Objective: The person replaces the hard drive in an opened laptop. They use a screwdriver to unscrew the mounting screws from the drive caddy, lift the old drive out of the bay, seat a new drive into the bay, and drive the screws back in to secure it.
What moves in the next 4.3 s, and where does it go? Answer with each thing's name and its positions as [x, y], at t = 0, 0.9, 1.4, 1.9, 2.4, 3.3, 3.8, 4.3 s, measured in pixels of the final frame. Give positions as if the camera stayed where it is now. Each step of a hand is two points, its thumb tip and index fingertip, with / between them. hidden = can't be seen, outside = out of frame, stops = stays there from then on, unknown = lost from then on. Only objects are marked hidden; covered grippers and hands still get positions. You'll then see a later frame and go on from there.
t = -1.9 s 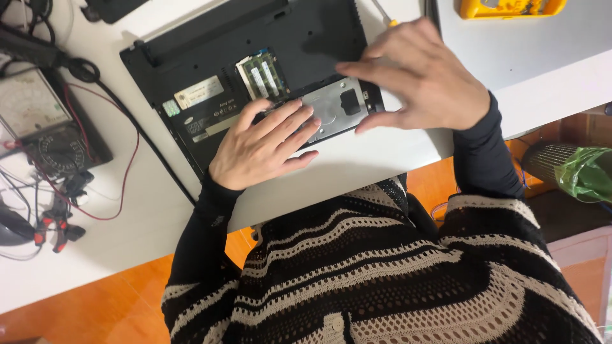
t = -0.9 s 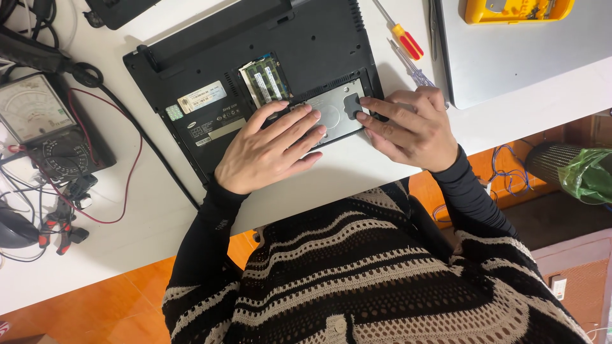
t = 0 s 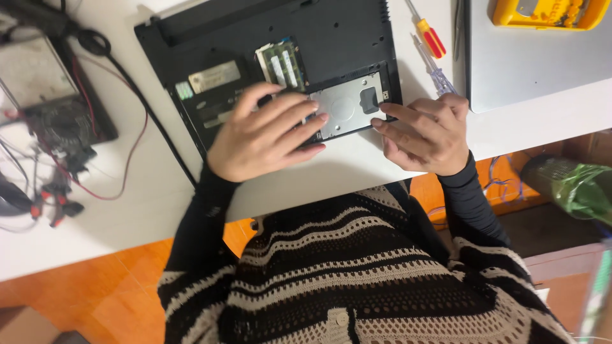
left hand: [320, 148]/[317, 116] [336, 300]/[390, 237] [339, 322]/[404, 260] outside/[398, 299] [273, 60]/[254, 53] [328, 109]/[322, 103] [331, 103]/[327, 101] [306, 77]/[304, 72]
right hand: [383, 137]/[374, 128] [386, 113]/[377, 103] [372, 116]/[362, 106] [330, 110]/[328, 92] [341, 116]/[346, 104] [341, 110]/[345, 98] [348, 101]/[348, 92] [350, 101]/[345, 92]

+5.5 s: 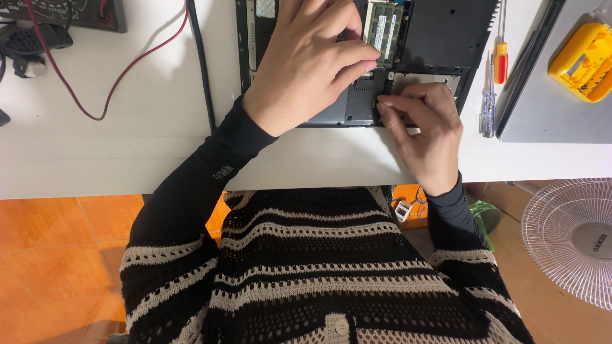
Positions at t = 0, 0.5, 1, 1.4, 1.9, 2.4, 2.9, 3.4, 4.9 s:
left hand: [365, 65]/[360, 59] [362, 66]/[358, 61] [364, 59]/[351, 62] [365, 58]/[353, 60] [379, 72]/[368, 65] [334, 56]/[333, 39] [329, 94]/[333, 57] [354, 103]/[363, 59] [348, 111]/[359, 84]
right hand: [382, 108]/[385, 97] [381, 105]/[386, 96] [381, 103]/[392, 101] [384, 103]/[391, 99] [389, 107]/[401, 104] [352, 99]/[364, 97] [409, 116]/[413, 112] [484, 77]/[486, 84] outside/[609, 13]

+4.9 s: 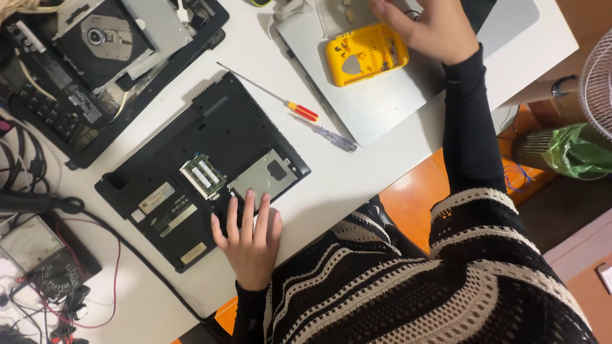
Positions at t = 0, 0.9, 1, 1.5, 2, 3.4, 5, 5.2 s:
left hand: [275, 213]/[264, 198] [272, 213]/[265, 199] [272, 212]/[265, 198] [274, 209]/[266, 194] [274, 205]/[267, 191] [276, 204]/[269, 188] [279, 202]/[271, 183] [279, 202]/[271, 183]
right hand: [390, 10]/[384, 8] [399, 48]/[401, 37] [395, 49]/[400, 38] [399, 47]/[402, 40] [393, 59]/[389, 47] [390, 51]/[403, 44] [393, 49]/[400, 35] [396, 58]/[392, 49]

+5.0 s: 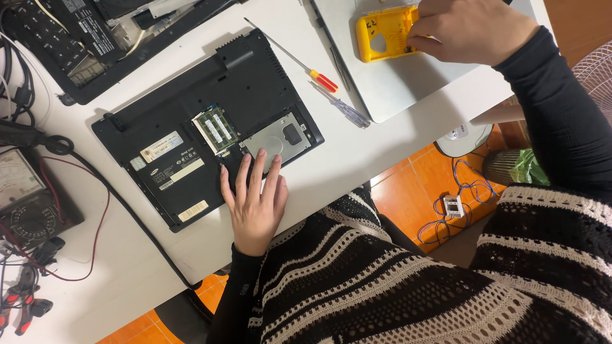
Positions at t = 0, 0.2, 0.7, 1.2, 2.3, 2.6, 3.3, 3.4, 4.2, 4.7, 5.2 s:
left hand: [281, 180]/[277, 158] [281, 180]/[277, 158] [281, 180]/[277, 158] [281, 179]/[277, 158] [282, 179]/[278, 157] [283, 179]/[277, 157] [284, 179]/[277, 156] [284, 178]/[278, 155] [285, 175]/[280, 154] [286, 175]/[279, 156] [294, 174]/[298, 165]
right hand: [414, 43]/[421, 31] [415, 52]/[412, 42] [420, 51]/[413, 45] [421, 46]/[420, 39] [421, 49]/[415, 40] [423, 50]/[414, 41] [424, 46]/[413, 36] [421, 45]/[414, 35] [423, 46]/[420, 36] [418, 51]/[424, 44] [303, 175]/[302, 167]

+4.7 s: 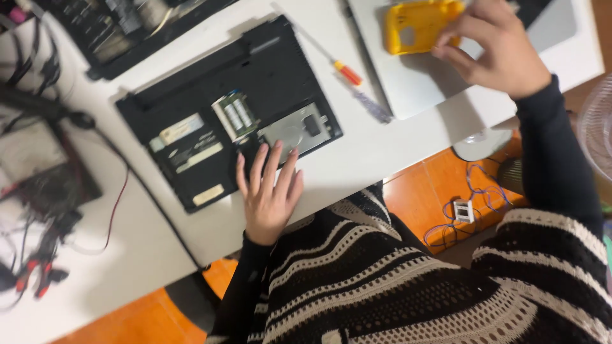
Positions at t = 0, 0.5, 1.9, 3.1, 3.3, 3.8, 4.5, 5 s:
left hand: [296, 170]/[291, 150] [306, 169]/[311, 161] [306, 161]/[305, 159] [297, 161]/[297, 155] [300, 158]/[298, 156] [301, 165]/[301, 161] [307, 164]/[305, 161] [318, 159]/[313, 149]
right hand: [440, 55]/[446, 49] [314, 171]/[314, 163] [387, 160]/[358, 156] [328, 181]/[332, 171] [315, 232]/[323, 221] [319, 186]/[307, 179] [314, 170]/[311, 163] [332, 134]/[331, 127]

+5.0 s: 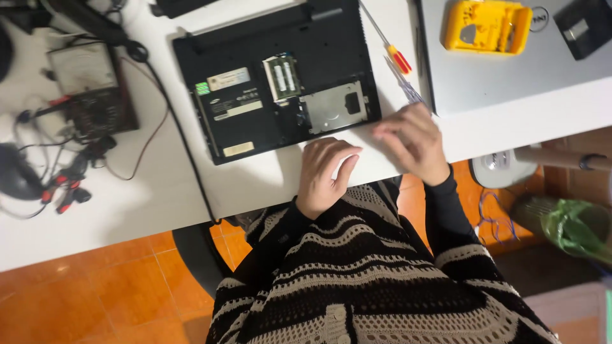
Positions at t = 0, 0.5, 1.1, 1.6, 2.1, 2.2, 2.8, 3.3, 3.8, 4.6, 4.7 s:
red and yellow screwdriver: [387, 43] [387, 43] [387, 43] [387, 43] [387, 43] [387, 43] [387, 43] [399, 64] [486, 85] [430, 92] [429, 92]
left hand: [356, 158]/[354, 147] [365, 159]/[359, 128] [362, 160]/[357, 130] [361, 163]/[358, 133] [364, 163]/[361, 132] [365, 162]/[361, 132] [364, 161]/[359, 131] [366, 157]/[357, 126] stops
right hand: [375, 138]/[376, 132] [374, 111]/[379, 107] [370, 115]/[371, 109] [370, 117]/[374, 111] [367, 118]/[378, 112] [366, 118]/[378, 112] [408, 94]/[415, 84] [417, 87]/[421, 82] [553, 99]/[549, 76] [473, 106]/[473, 96] [470, 105]/[471, 96]

